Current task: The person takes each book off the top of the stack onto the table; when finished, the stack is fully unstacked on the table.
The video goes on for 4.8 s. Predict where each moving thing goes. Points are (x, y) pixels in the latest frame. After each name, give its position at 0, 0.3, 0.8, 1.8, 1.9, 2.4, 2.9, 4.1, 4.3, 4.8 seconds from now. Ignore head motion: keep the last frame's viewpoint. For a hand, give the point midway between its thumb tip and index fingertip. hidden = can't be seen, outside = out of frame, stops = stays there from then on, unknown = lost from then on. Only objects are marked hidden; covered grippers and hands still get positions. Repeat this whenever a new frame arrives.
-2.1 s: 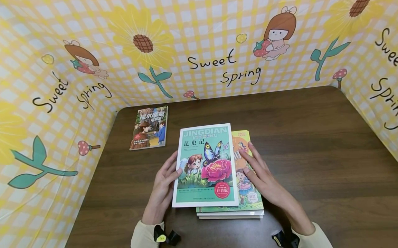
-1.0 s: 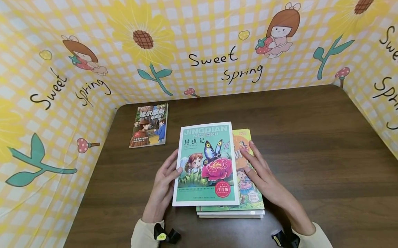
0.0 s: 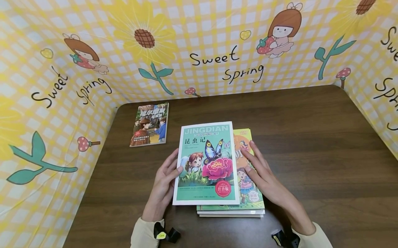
green book with butterfly cover: (206, 163) (206, 163) (195, 154) (184, 117) (185, 117) (184, 120) stops
left hand: (174, 157) (174, 157) (164, 149) (158, 111) (160, 111) (159, 114) (162, 115) (167, 120) (182, 134) (195, 135)

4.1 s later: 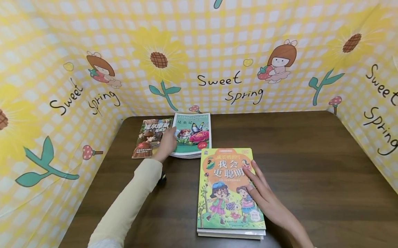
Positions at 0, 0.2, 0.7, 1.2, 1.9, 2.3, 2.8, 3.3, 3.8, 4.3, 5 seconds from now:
yellow-orange book with two cartoon girls: (229, 187) (229, 187) (229, 187) (229, 187) (229, 187) (229, 187) (229, 187) (225, 192) (228, 201) (238, 196) (259, 145)
left hand: (172, 132) (186, 147) (198, 148) (197, 148) (197, 151) (196, 162) (194, 161) (197, 161) (195, 171) (195, 184) (194, 185)

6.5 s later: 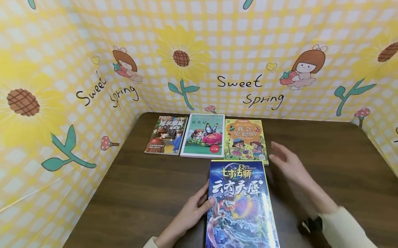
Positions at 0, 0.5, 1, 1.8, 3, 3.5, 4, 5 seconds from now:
dark blue fantasy book: (241, 205) (241, 205) (246, 200) (255, 204) (306, 173) (303, 148) (287, 141) (288, 140)
right hand: (263, 148) (253, 194) (260, 193) (270, 196) (319, 170) (314, 146) (297, 139) (256, 190)

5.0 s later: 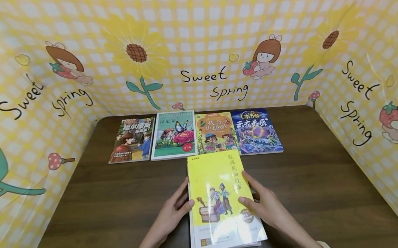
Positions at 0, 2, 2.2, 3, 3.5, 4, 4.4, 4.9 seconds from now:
bright yellow book: (223, 197) (309, 135) (303, 130) (296, 128) stops
light blue book with white border: hidden (221, 201) (221, 201) (221, 201) (221, 197) (228, 197) (237, 200) (269, 197)
right hand: (233, 183) (316, 125) (309, 121) (286, 126) (233, 178) (238, 180) (246, 182) (278, 181)

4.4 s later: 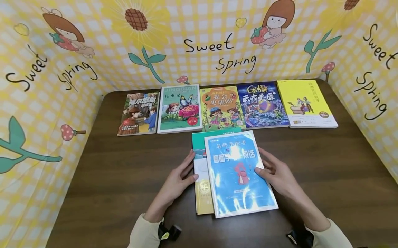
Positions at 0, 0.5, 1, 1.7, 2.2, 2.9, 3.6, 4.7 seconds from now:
light blue book with white border: (239, 173) (271, 170) (319, 169) (325, 156) (322, 153) stops
green and gold book with flying goose: (203, 172) (203, 172) (203, 172) (203, 172) (203, 172) (203, 172) (234, 170) (288, 163)
right hand: (248, 157) (281, 156) (330, 159) (339, 150) (301, 134) (235, 157) (248, 158) (302, 152)

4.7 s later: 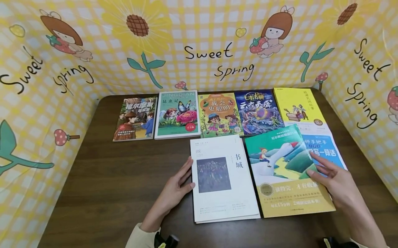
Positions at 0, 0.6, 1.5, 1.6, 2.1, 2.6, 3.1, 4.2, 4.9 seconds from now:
green and gold book with flying goose: (286, 169) (280, 175) (275, 171) stops
right hand: (299, 159) (289, 165) (284, 164) (284, 166) (253, 168) (230, 176) (230, 176) (227, 177) (230, 174)

